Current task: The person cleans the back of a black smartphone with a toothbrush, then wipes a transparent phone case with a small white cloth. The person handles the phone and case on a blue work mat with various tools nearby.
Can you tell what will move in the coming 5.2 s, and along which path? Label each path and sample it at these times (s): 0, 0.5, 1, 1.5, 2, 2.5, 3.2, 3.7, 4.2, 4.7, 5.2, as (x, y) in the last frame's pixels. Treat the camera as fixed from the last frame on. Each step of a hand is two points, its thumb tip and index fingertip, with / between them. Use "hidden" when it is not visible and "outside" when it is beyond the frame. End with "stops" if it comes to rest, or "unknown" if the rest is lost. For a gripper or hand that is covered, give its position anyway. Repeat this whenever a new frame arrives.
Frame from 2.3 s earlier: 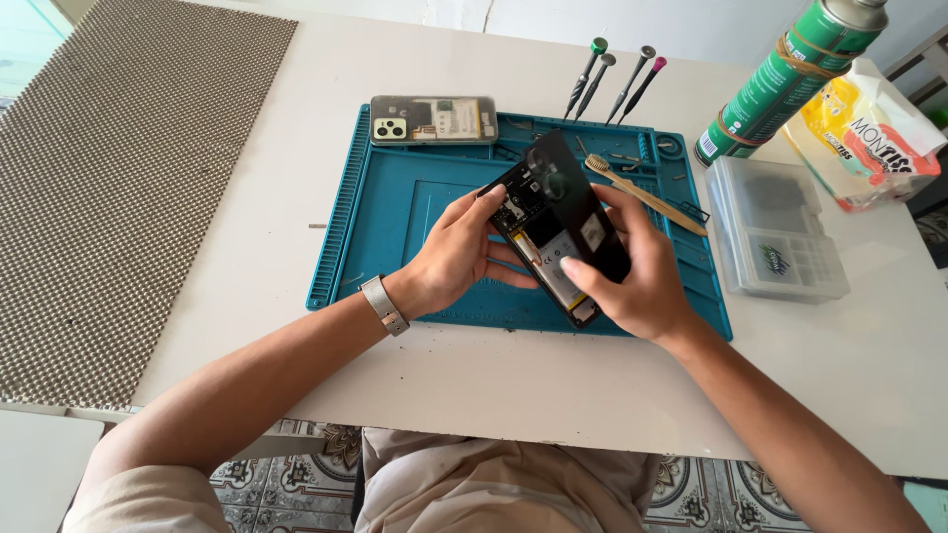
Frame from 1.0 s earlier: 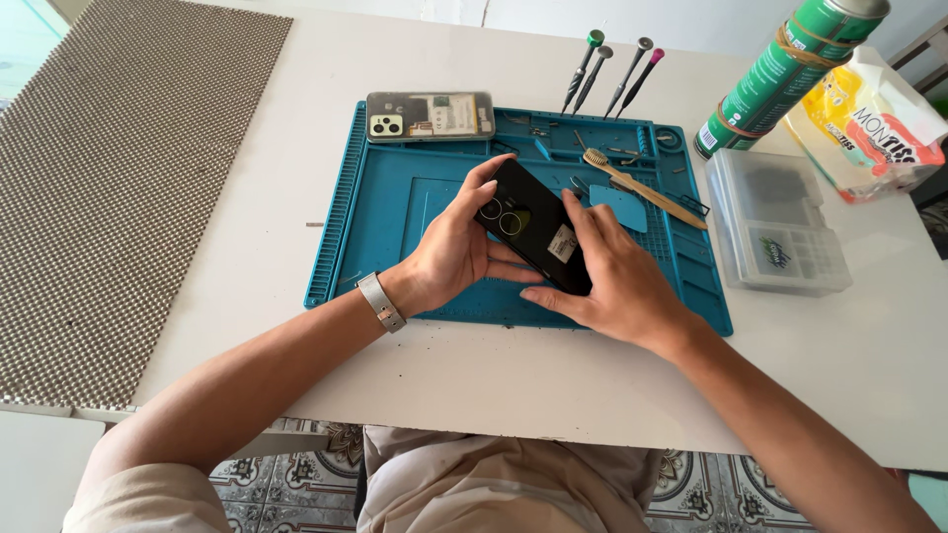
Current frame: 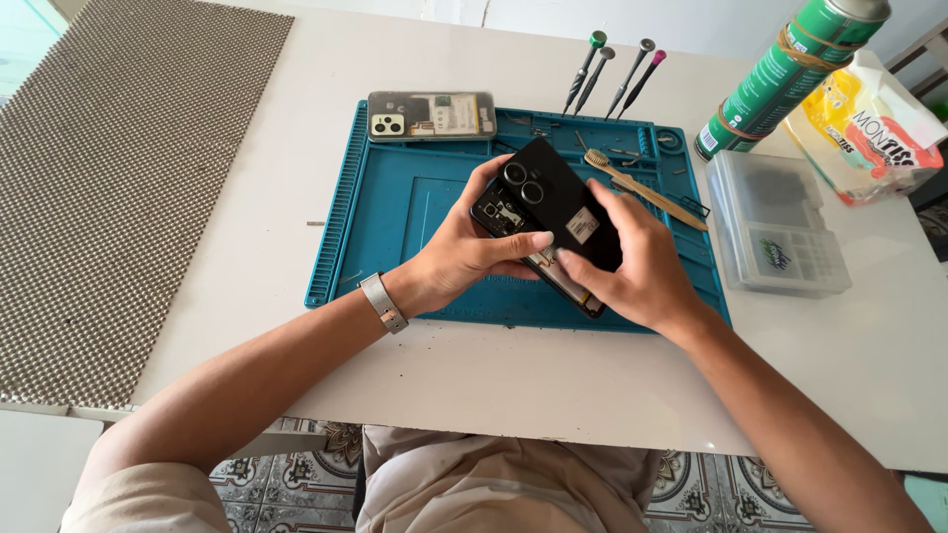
left hand: (539, 239)/(521, 162) (534, 224)/(522, 162) (534, 227)/(526, 159) (536, 231)/(526, 158) (521, 200)/(521, 159) (451, 152)/(511, 154) (453, 154)/(512, 157) (472, 162)/(515, 157) (489, 170)/(526, 155) (505, 181)/(538, 189) (511, 185)/(558, 188)
right hand: (563, 258)/(591, 185) (547, 281)/(597, 180) (554, 276)/(583, 190) (555, 274)/(583, 187) (567, 245)/(601, 170) (534, 291)/(585, 183) (535, 291)/(580, 183) (534, 283)/(575, 188) (532, 296)/(577, 183) (564, 299)/(570, 187) (564, 286)/(581, 184)

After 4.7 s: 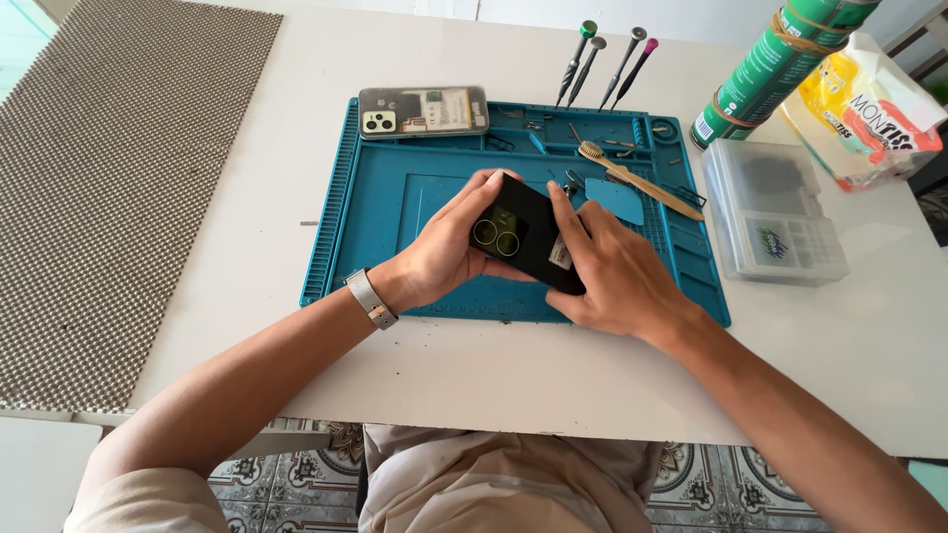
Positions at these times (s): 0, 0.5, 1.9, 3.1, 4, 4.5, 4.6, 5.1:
black smartphone: (532, 234) (531, 232) (532, 245) (560, 216) (538, 231) stops
left hand: (491, 177)/(525, 185) (496, 182)/(544, 183) (498, 187)/(460, 225) (510, 208)/(503, 248) (508, 196)/(490, 236) (505, 197)/(498, 242) (501, 192)/(488, 252) (508, 202)/(482, 243)
right hand: (555, 295)/(557, 182) (554, 282)/(568, 179) (602, 188)/(593, 228) (578, 219)/(569, 269) (561, 244)/(564, 291) (562, 236)/(567, 283) (563, 238)/(565, 281) (571, 232)/(574, 285)

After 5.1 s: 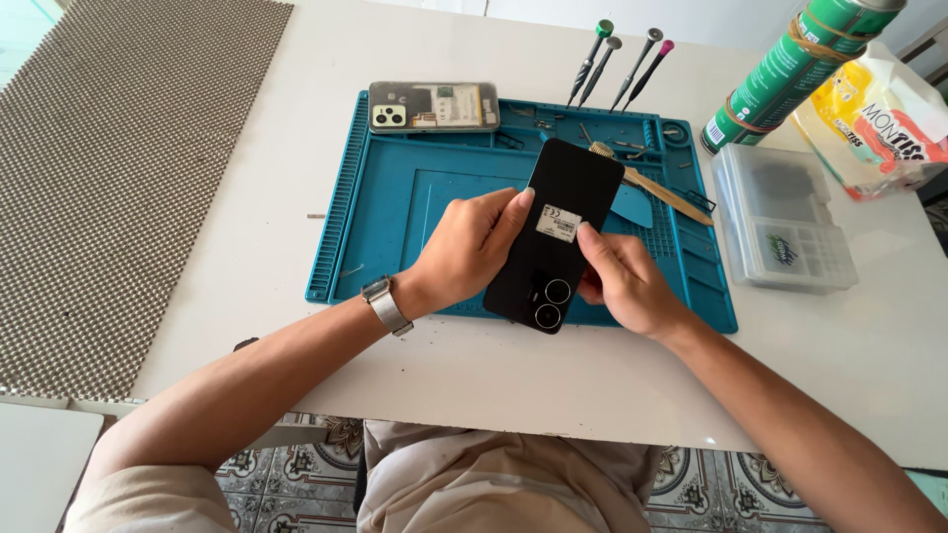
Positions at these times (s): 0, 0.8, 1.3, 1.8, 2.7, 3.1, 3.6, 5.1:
black smartphone: (554, 235) (571, 210) (558, 210) (508, 206) (500, 221) (500, 228) (500, 232) (492, 228)
left hand: (527, 198)/(498, 239) (562, 294)/(522, 173) (520, 274)/(514, 171) (473, 260)/(487, 167) (474, 272)/(488, 183) (471, 277)/(489, 195) (452, 277)/(465, 205) (446, 254)/(452, 198)
right hand: (587, 231)/(587, 285) (581, 231)/(567, 273) (535, 273)/(552, 279) (573, 249)/(579, 220) (602, 242)/(594, 204) (527, 271)/(515, 234) (527, 268)/(512, 238) (520, 283)/(513, 272)

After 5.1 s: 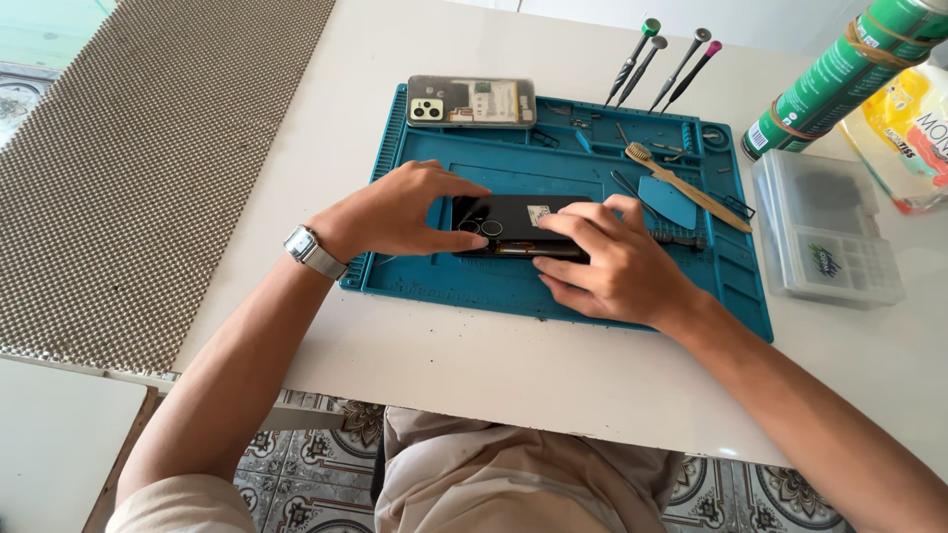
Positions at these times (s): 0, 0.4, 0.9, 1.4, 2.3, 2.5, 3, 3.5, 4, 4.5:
left hand: (475, 250)/(483, 194) (474, 263)/(486, 194) (467, 274)/(487, 203) (467, 265)/(499, 194) (464, 257)/(506, 188) (468, 253)/(508, 186) (480, 269)/(509, 182) (474, 264)/(510, 180) stops
right hand: (548, 283)/(543, 270) (545, 282)/(546, 257) (559, 257)/(568, 238) (557, 275)/(555, 208) (555, 278)/(553, 199) (556, 277)/(554, 198) (559, 276)/(552, 196) (560, 274)/(552, 198) (560, 273)/(551, 198) (560, 270)/(557, 189)

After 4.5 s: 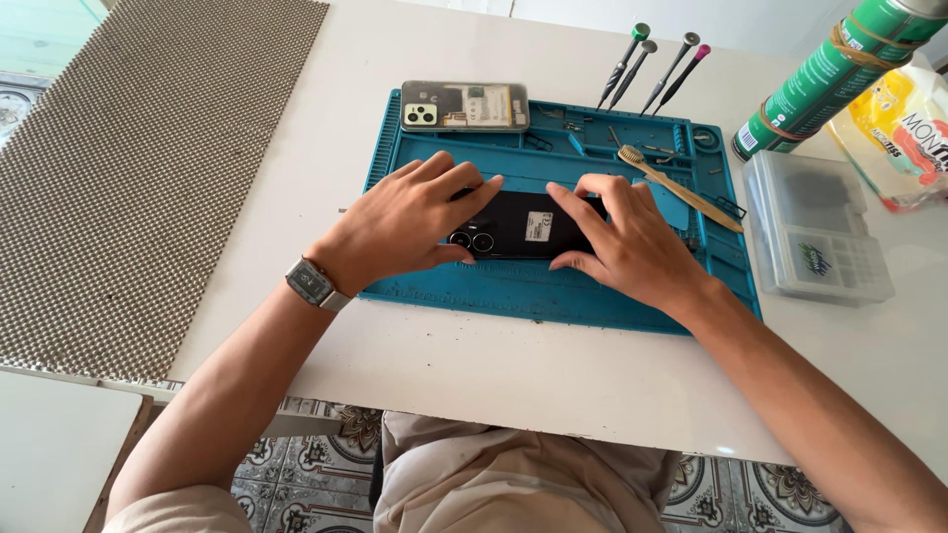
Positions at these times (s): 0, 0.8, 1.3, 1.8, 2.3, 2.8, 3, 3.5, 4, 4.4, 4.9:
left hand: (463, 270)/(501, 178) (470, 265)/(478, 192) (466, 261)/(473, 200) (465, 268)/(476, 202) (464, 265)/(477, 204) (452, 256)/(478, 213) (451, 258)/(481, 216) (462, 259)/(490, 241) (468, 265)/(485, 198) (464, 264)/(484, 209) (468, 257)/(499, 234)
right hand: (555, 272)/(550, 191) (557, 270)/(550, 210) (557, 268)/(552, 217) (554, 268)/(542, 224) (551, 267)/(531, 240) (546, 269)/(527, 241) (548, 270)/(529, 244) (545, 266)/(529, 246) (548, 264)/(529, 243) (549, 269)/(529, 243) (545, 262)/(533, 235)

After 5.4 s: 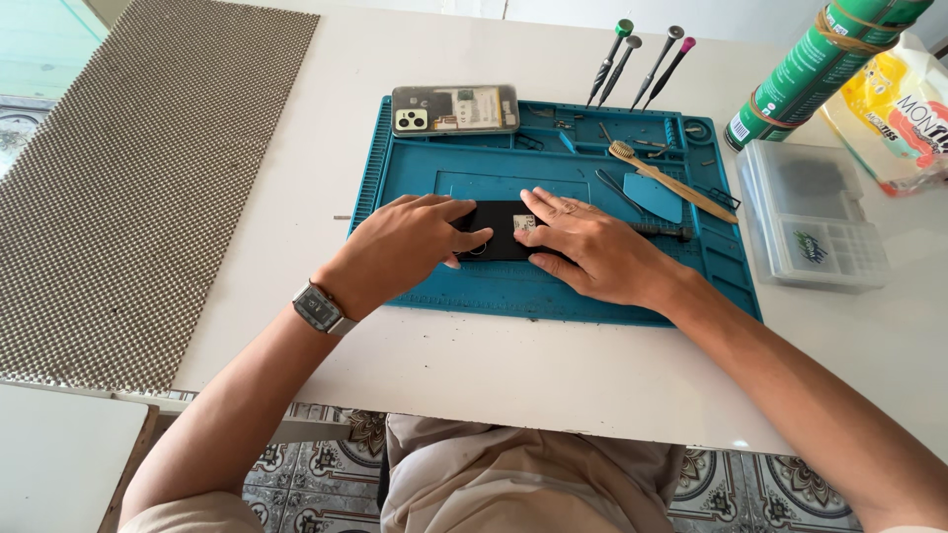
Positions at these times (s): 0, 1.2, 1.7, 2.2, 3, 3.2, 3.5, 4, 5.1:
black smartphone: (510, 231) (514, 232) (514, 229) (522, 231) (346, 112) (337, 129) (350, 143) (332, 149) (332, 149)
transparent phone case: (455, 111) (455, 111) (455, 111) (455, 111) (455, 111) (455, 111) (455, 111) (455, 111) (558, 186)
left hand: (454, 257)/(489, 236) (490, 265)/(503, 228) (503, 276)/(501, 221) (503, 268)/(495, 232) (360, 142)/(320, 122) (355, 151)/(313, 134) (369, 169)/(331, 151) (451, 161)/(427, 71) (488, 163)/(500, 168)
right hand: (532, 263)/(520, 239) (538, 266)/(523, 247) (543, 280)/(535, 268) (550, 278)/(536, 267) (534, 282)/(529, 252) (536, 280)/(529, 248) (539, 283)/(534, 250) (540, 286)/(529, 252) (610, 188)/(622, 176)

